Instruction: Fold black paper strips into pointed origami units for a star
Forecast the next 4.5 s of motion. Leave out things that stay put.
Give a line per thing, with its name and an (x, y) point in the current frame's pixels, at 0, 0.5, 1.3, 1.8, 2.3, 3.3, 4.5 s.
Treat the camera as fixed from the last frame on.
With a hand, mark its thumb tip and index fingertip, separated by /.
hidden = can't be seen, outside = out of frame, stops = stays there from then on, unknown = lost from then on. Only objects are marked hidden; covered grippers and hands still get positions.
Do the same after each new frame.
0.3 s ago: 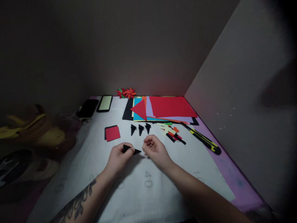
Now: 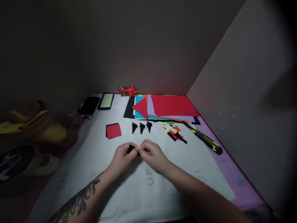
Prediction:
black folded paper piece: (133, 149) (136, 148) (139, 152) (140, 146) (142, 145) (142, 149) (137, 143)
left hand: (137, 149)/(139, 153) (136, 144)/(136, 138) (138, 146)/(135, 142) (135, 147)/(138, 144) (138, 151)/(139, 150) (142, 151)/(139, 144) (138, 145)/(137, 152)
right hand: (142, 151)/(143, 155) (144, 148)/(146, 152) (147, 145)/(148, 147) (145, 146)/(142, 146) (145, 148)/(144, 147) (146, 146)/(149, 144) (143, 146)/(145, 145)

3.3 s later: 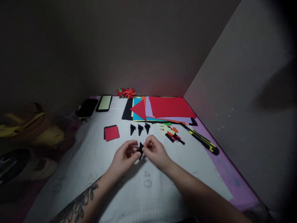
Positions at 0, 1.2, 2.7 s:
black folded paper piece: (141, 151) (135, 145) (140, 147)
left hand: (140, 153)/(137, 146) (136, 147)/(135, 154) (135, 147)/(134, 151)
right hand: (145, 147)/(147, 145) (141, 148)/(143, 147) (145, 139)/(141, 144)

